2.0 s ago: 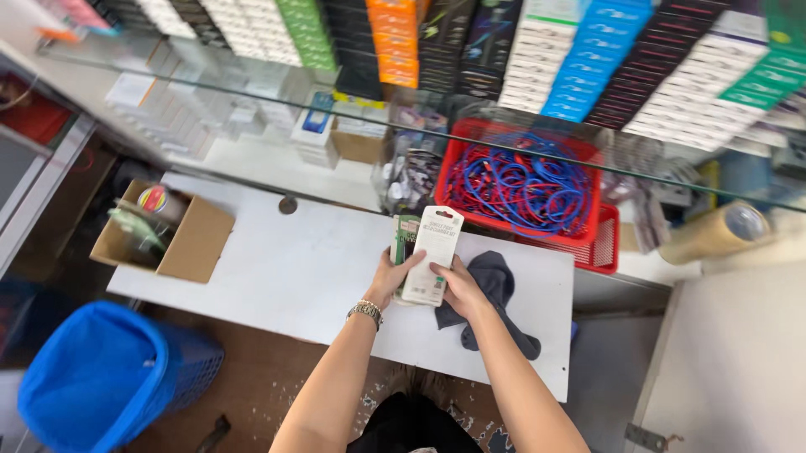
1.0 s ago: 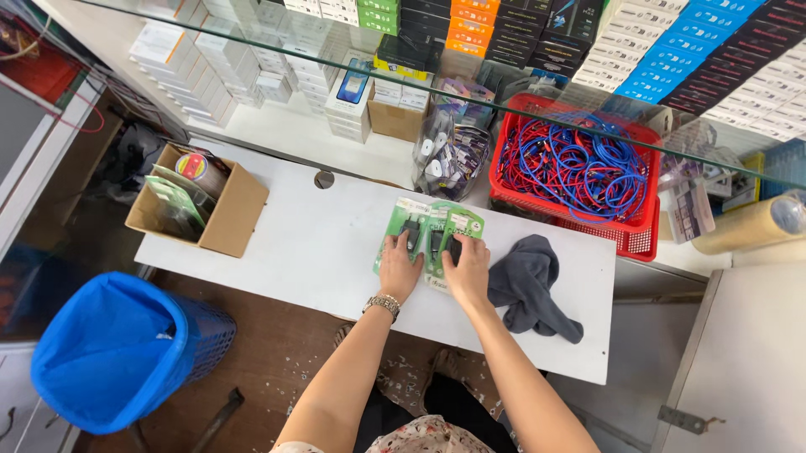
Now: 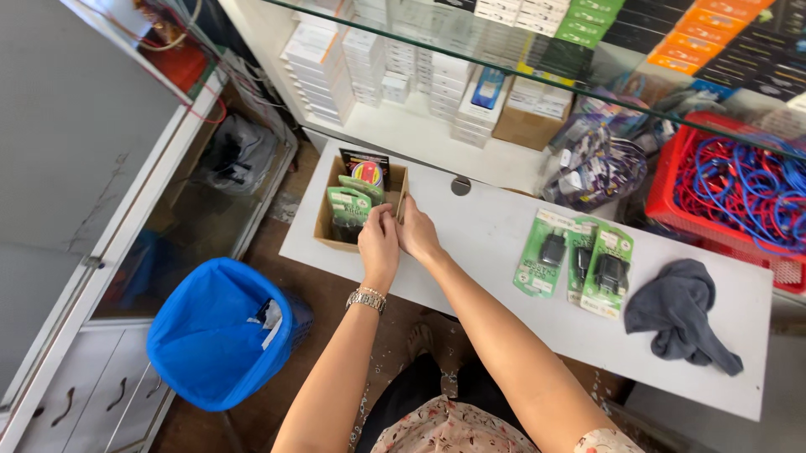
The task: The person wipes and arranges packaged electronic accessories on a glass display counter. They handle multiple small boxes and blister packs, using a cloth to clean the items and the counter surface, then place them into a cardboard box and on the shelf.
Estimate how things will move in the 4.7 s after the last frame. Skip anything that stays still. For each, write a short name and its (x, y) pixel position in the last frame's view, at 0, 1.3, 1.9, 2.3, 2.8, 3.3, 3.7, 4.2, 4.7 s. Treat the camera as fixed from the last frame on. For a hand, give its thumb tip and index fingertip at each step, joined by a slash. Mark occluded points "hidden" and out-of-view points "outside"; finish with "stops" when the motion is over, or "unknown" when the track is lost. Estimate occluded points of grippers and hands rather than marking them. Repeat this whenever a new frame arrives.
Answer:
open brown cardboard box: (363, 204) (455, 212) stops
white roll with red and yellow end label: (366, 175) (366, 175) (366, 175) (366, 175) (366, 175) (366, 175) (366, 175) (366, 175) (461, 189)
flat black pack with red graphic: (365, 160) (365, 160) (365, 160) (365, 160) (365, 160) (365, 160) (365, 160) (365, 160) (457, 167)
green charger blister pack: (348, 213) (471, 185) (488, 183) (525, 198) (605, 191) (613, 199) (606, 194) (545, 238) (548, 230)
empty green charger blister pack: (360, 189) (563, 146) (542, 236) (509, 232) stops
left hand: (386, 214)/(389, 210) (454, 139)/(457, 129) (468, 145)/(465, 136) (508, 156)/(500, 146) (607, 212)/(606, 201) (614, 217)/(610, 196) (589, 208)/(568, 188) (493, 197)/(489, 191) (474, 203)/(454, 177)
right hand: (390, 216)/(407, 193) (617, 121)/(605, 128) (587, 213)/(579, 210) (551, 230)/(569, 177) (593, 239)/(654, 187) (636, 226)/(628, 206) (629, 219)/(623, 204) (554, 241)/(578, 221) (483, 181)/(481, 151)

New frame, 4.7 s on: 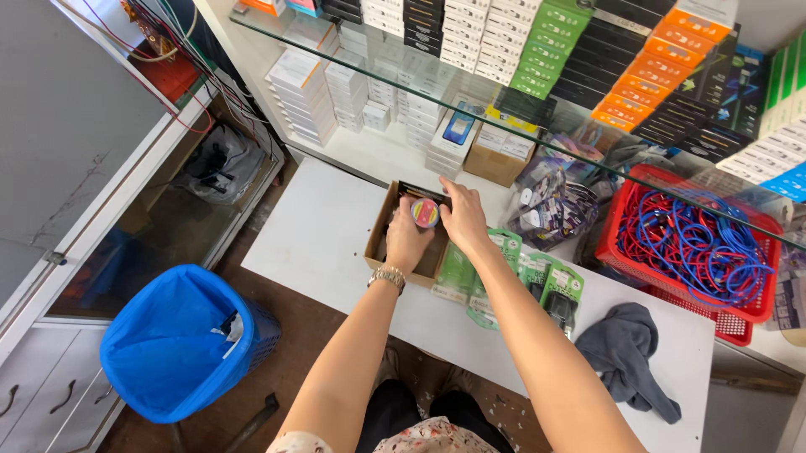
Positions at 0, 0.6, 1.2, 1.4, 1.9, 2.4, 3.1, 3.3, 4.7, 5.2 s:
open brown cardboard box: (408, 235) (408, 235) (408, 235) (408, 235) (415, 232) (441, 211) (447, 220) (449, 222) (410, 216) (410, 216)
white roll with red and yellow end label: (424, 214) (316, 183) (332, 208) stops
flat black pack with red graphic: (423, 193) (380, 138) (378, 186) stops
coiled black cable: (402, 228) (402, 228) (402, 228) (400, 228) (415, 224) (517, 263) (543, 265) (543, 265) (533, 271) (549, 265)
small black bundled accessory: (403, 259) (403, 259) (403, 259) (403, 259) (403, 259) (417, 222) hidden hidden hidden hidden
left hand: (432, 228)/(415, 203) (321, 177)/(286, 162) (342, 212)/(314, 195) (344, 214)/(306, 188) (383, 229)/(372, 211) (394, 212)/(395, 188) (391, 224)/(407, 219) (395, 228)/(422, 227) (462, 237)/(464, 220) (486, 275)/(475, 262)
right hand: (443, 209)/(442, 180) (414, 143)/(415, 139) (414, 203)/(412, 205) (412, 241)/(394, 237) (410, 242)/(417, 217) (500, 273)/(518, 253) (480, 252)/(505, 212) (488, 249)/(508, 211) (540, 252)/(544, 255) (505, 282)/(509, 273)

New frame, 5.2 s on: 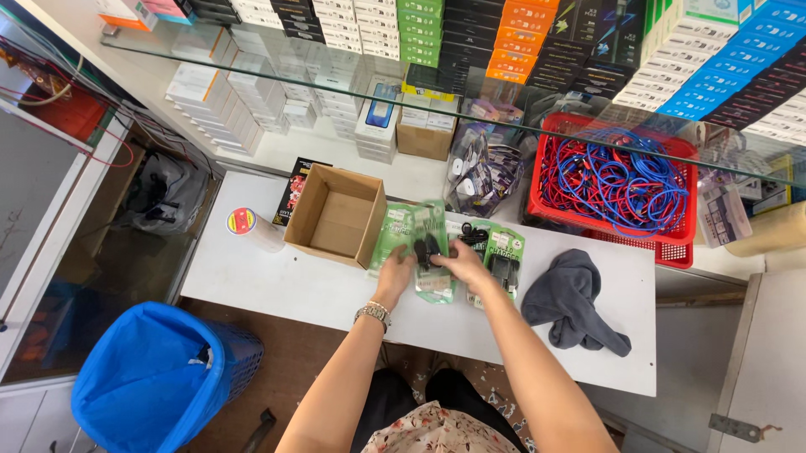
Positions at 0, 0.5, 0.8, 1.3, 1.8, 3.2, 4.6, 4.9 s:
green charger blister pack: (429, 244) (443, 208) (433, 203) (453, 198) (478, 210) (482, 240) (467, 251) (465, 253)
left hand: (415, 257)/(406, 246) (441, 228)/(440, 206) (423, 223)/(427, 203) (449, 218)/(445, 205) (483, 228)/(471, 204) (495, 252)/(489, 216) (491, 237)/(465, 215) (491, 240)/(467, 218)
right hand: (432, 260)/(439, 249) (461, 236)/(459, 203) (462, 232)/(452, 206) (470, 218)/(466, 199) (497, 224)/(495, 201) (514, 243)/(519, 236) (499, 237)/(508, 228) (501, 220)/(500, 225)

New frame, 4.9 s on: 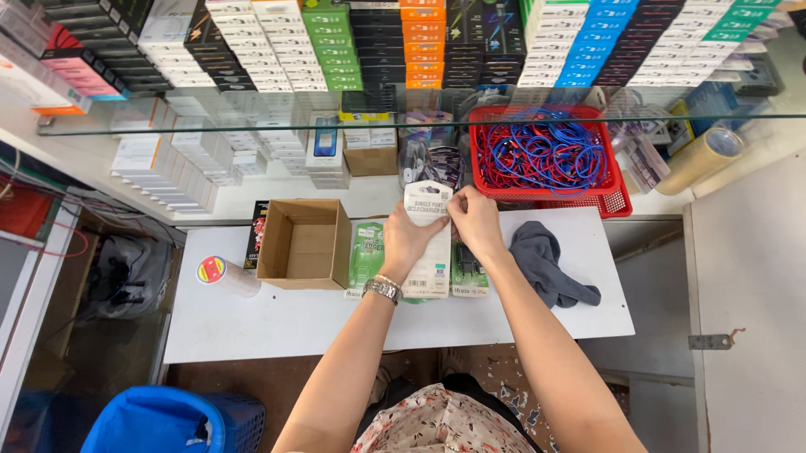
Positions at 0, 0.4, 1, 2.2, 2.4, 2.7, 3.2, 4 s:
dark grey cloth: (547, 264) (547, 264) (547, 264) (547, 264) (547, 264) (547, 264) (547, 264) (473, 235)
green charger blister pack: (427, 239) (406, 222) (412, 207) (386, 183) (407, 186) (412, 197) (423, 205) (445, 207)
left hand: (446, 220)/(421, 207) (421, 211)/(396, 197) (426, 229)/(406, 206) (407, 207)/(380, 186) (429, 211)/(412, 187) (429, 210)/(407, 195) (436, 220)/(412, 196) (450, 207)/(447, 200)
right hand: (450, 201)/(451, 206) (423, 213)/(428, 201) (427, 218)/(430, 202) (443, 229)/(442, 211) (445, 210)/(437, 209) (443, 217)/(439, 216) (449, 196)/(445, 199) (468, 227)/(483, 219)

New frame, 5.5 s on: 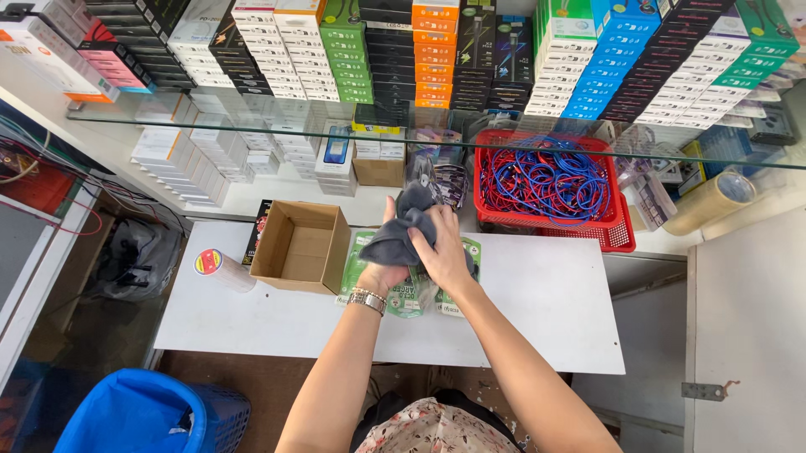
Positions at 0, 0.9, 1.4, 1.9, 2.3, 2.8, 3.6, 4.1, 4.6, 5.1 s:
dark grey cloth: (405, 229) (440, 211) (436, 233) (491, 289) (491, 289) (491, 289) (491, 289) (509, 299) (469, 243) (460, 241)
white roll with red and yellow end label: (224, 269) (224, 269) (224, 269) (224, 269) (224, 269) (224, 269) (316, 236) (411, 232) (430, 230) (431, 229)
green charger blister pack: (405, 234) (399, 224) (380, 215) (385, 232) (288, 203) (290, 217) (290, 205) stops
left hand: (386, 200)/(429, 204) (379, 199)/(403, 197) (352, 196)/(377, 186) (379, 218)/(381, 210) (246, 233)/(247, 225) (221, 270)/(164, 271) (272, 211)/(306, 211) (383, 204)/(415, 213) (423, 206)/(426, 204) (453, 243)/(441, 211)
right hand: (412, 231)/(422, 217) (448, 203)/(456, 197) (438, 242)/(447, 216) (441, 225)/(440, 210) (297, 193)/(302, 185) (294, 207)/(291, 187) (441, 266)/(457, 235) (501, 275)/(515, 254) (467, 223)/(476, 212) (463, 207)/(466, 190)

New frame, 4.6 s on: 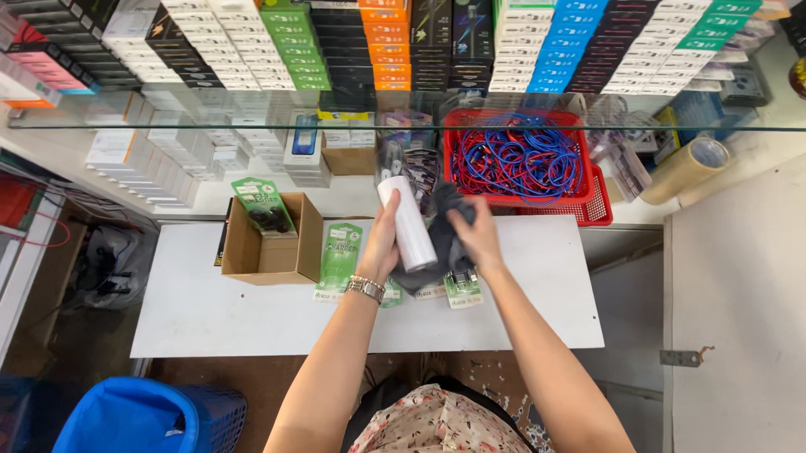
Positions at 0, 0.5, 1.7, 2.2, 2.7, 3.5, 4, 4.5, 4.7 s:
dark grey cloth: (443, 237) (434, 235) (315, 277) stops
white roll with red and yellow end label: (407, 224) (406, 224) (216, 238) (211, 240) (193, 241) stops
flat black pack with red graphic: (223, 235) (223, 235) (223, 235) (223, 235) (235, 238) (254, 163) (230, 180) (177, 225) (205, 239)
left hand: (396, 200)/(401, 197) (428, 237)/(413, 204) (233, 255)/(185, 229) (220, 261)/(218, 257) (244, 270)/(209, 263) (223, 198)/(219, 188) (186, 226)/(196, 215) (181, 261)/(193, 245) (186, 260)/(195, 246)
right hand: (441, 215)/(451, 202) (437, 199)/(438, 181) (224, 246)/(213, 211) (226, 259)/(212, 218) (207, 234)/(212, 216) (274, 141)/(273, 128) (256, 158)/(247, 151) (177, 198)/(173, 201) (206, 218)/(199, 221)

